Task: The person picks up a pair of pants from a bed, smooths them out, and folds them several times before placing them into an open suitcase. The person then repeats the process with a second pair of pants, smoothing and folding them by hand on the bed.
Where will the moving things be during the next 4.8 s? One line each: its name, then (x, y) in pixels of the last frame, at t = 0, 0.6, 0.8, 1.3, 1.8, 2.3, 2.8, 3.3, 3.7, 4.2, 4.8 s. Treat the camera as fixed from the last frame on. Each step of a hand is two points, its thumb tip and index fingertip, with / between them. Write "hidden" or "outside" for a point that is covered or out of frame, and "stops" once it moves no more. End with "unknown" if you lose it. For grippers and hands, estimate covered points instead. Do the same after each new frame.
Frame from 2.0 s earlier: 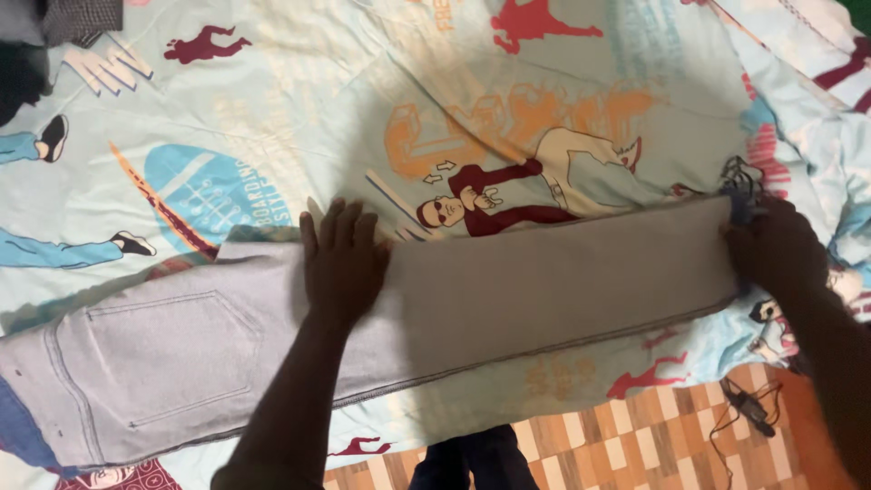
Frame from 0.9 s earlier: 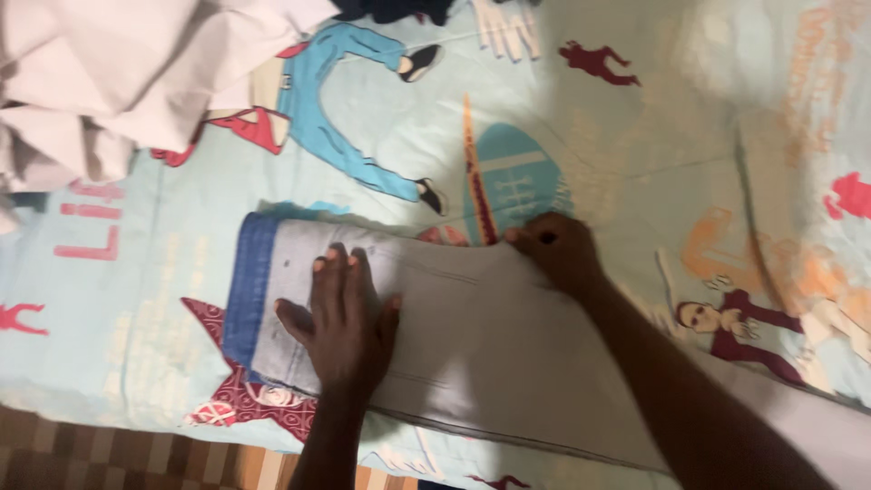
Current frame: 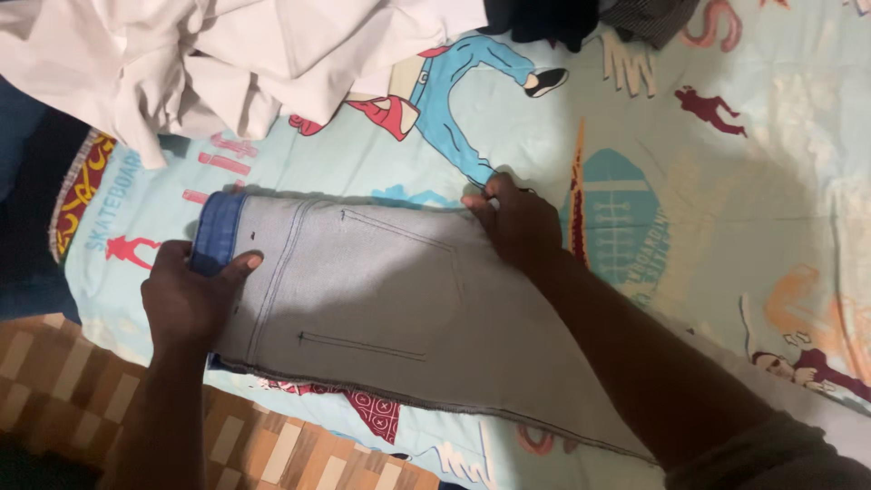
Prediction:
light grey inside-out jeans with blue waistband: (497, 327) (507, 346) (507, 346) (507, 346) (507, 346) (507, 346) (578, 389) (599, 408) (654, 436) (620, 414) (652, 480)
left hand: (262, 257)/(204, 259) (429, 322)/(402, 266) (435, 316)/(403, 267) (490, 289)/(478, 243) (589, 388)/(592, 335) (685, 444)/(670, 377) (726, 467)/(710, 399) outside outside outside outside
right hand: (477, 198)/(500, 192) (446, 350)/(451, 282) (443, 250)/(454, 193) (465, 435)/(477, 374) (784, 484)/(850, 461) outside/(863, 475) outside outside outside outside/(847, 468) outside

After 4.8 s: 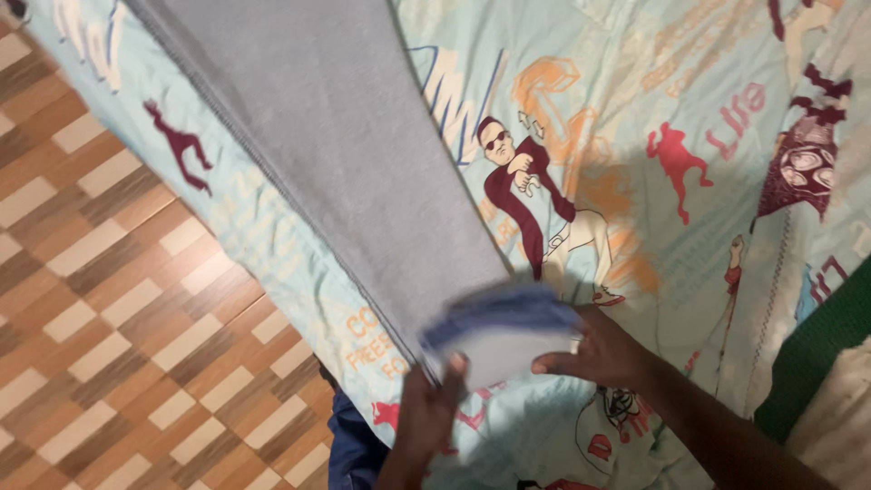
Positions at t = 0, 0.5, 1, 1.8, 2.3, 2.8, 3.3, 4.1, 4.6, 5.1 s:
light grey inside-out jeans with blue waistband: (347, 163) (356, 182) (367, 186) (334, 138) (330, 173) (312, 190) (312, 190) (279, 97) (332, 161) (324, 171)
left hand: (458, 361)/(466, 356) (446, 372)/(437, 375) (419, 376)/(438, 331) (385, 296)/(343, 281) (389, 354)/(346, 357) (470, 303)/(413, 240) (322, 345)/(341, 298) (290, 214)/(291, 245) (397, 330)/(388, 364) (474, 275)/(417, 217)
right hand: (543, 373)/(531, 335) (507, 321)/(502, 311) (531, 284)/(511, 268) (464, 231)/(473, 235) (467, 300)/(478, 298) (391, 324)/(367, 258) (455, 267)/(410, 259) (397, 161)/(409, 153) (481, 267)/(492, 252) (414, 266)/(401, 210)

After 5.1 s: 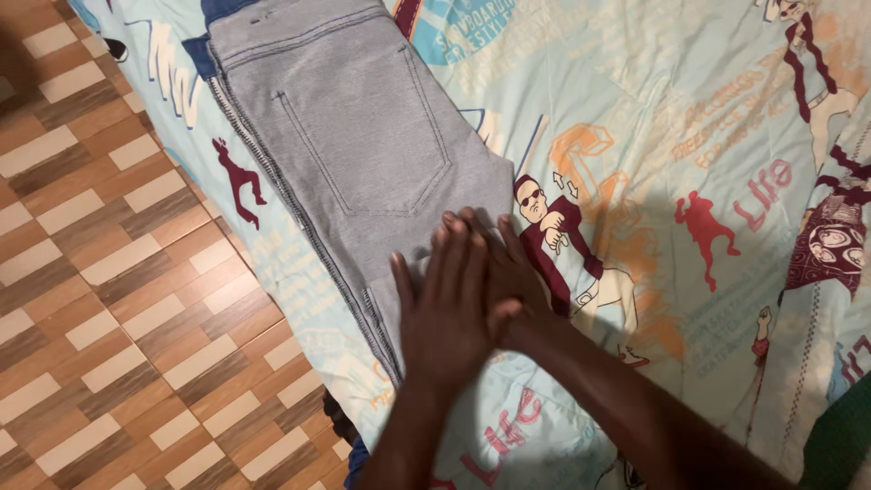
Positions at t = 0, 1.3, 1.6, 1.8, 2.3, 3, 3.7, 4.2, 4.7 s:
light grey inside-out jeans with blue waistband: (388, 184) (359, 106) (376, 152) (366, 173) (370, 157) (484, 263) (497, 247) (510, 267) (511, 262)
left hand: (512, 291)/(466, 233) (386, 233)/(368, 233) (408, 293)/(394, 290) (398, 308)/(373, 330) (450, 205)/(441, 157) (511, 240)/(517, 222) (502, 252)/(478, 209) (524, 186)/(500, 131) (542, 202)/(525, 162)
right hand: (453, 279)/(449, 228) (482, 147)/(485, 147) (508, 183)/(510, 197) (483, 199)/(493, 207) (516, 226)/(537, 234) (537, 247)/(542, 237) (433, 262)/(473, 213) (426, 335)/(473, 293) (442, 325)/(487, 280)

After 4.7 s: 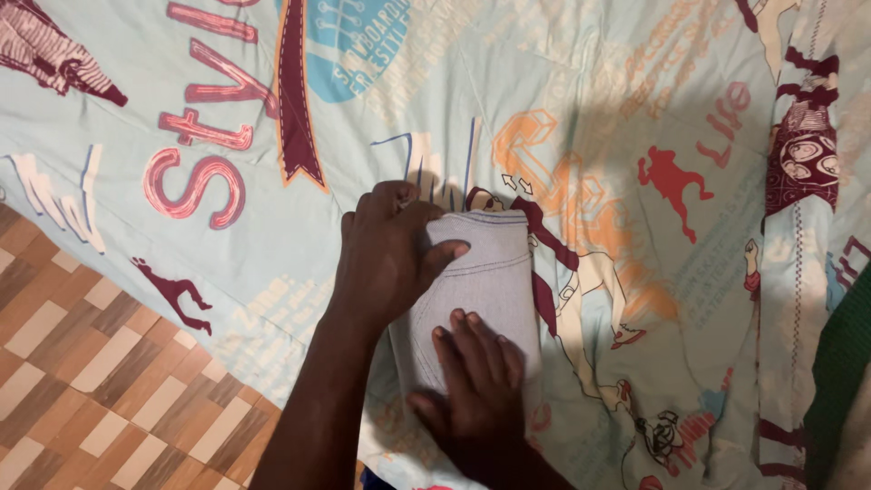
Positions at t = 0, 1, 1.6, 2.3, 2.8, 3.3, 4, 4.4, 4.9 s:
light grey inside-out jeans with blue waistband: (465, 306) (477, 350) outside hidden hidden hidden hidden hidden hidden
left hand: (466, 253)/(438, 213) (451, 316)/(440, 322) outside unknown
right hand: (415, 397)/(448, 333) (518, 316)/(512, 297) outside unknown

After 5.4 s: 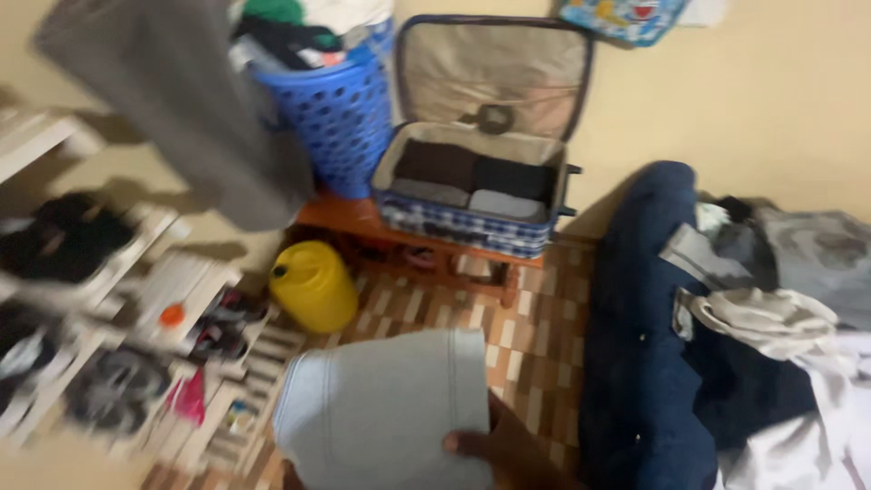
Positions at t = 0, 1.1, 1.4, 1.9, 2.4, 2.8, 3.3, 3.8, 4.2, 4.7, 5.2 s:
light grey inside-out jeans with blue waistband: (384, 415) (486, 112) (518, 87) (557, 126) (580, 138) (587, 136) (588, 143) (573, 107) (573, 107) (573, 107) hidden
left hand: (307, 380)/(322, 360) (463, 182)/(467, 198) (494, 165)/(503, 180) (530, 192)/(535, 201) (545, 200)/(548, 207) (551, 195)/(546, 205) (550, 203)/(543, 202) (528, 169)/(523, 178) (514, 142)/(520, 151) (581, 159)/(589, 167) (656, 174)/(659, 184)
right hand: (453, 441)/(456, 383) (523, 175)/(530, 195) (561, 170)/(544, 167) (563, 191)/(561, 199) (583, 197)/(584, 209) (560, 205)/(597, 191) (556, 203)/(596, 197) (582, 179)/(592, 194) (617, 195)/(608, 198) (677, 222)/(657, 220) (704, 230)/(701, 231)

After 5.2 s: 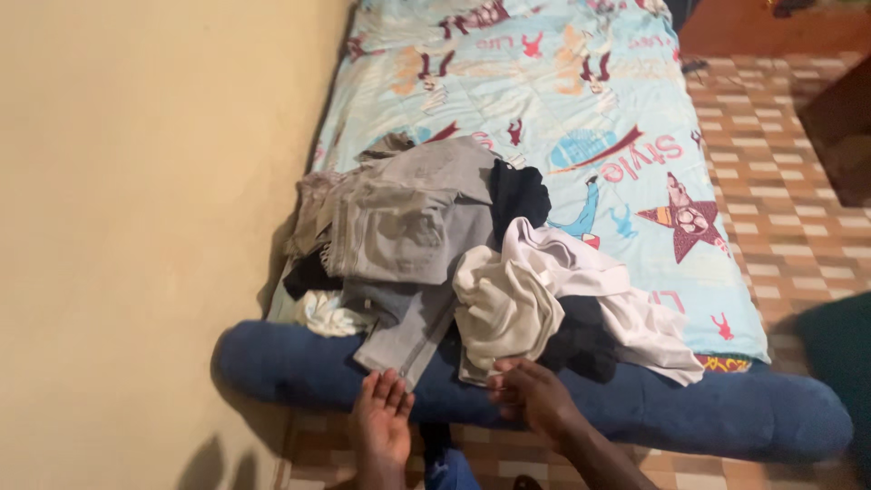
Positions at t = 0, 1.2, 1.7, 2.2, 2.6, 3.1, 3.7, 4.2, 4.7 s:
grey inside-out pants with white pockets: (408, 218) (422, 188) (444, 141) (504, 205) (649, 234) outside outside outside outside
left hand: (365, 385)/(376, 377) (441, 273)/(430, 258) (481, 281)/(477, 260) (429, 195)/(426, 196) (651, 229)/(641, 192) (867, 426)/outside outside outside outside
right hand: (512, 372)/(505, 370) (473, 207)/(476, 203) (503, 146)/(490, 146) (566, 284)/(551, 278) (720, 341)/(689, 321) outside outside outside outside

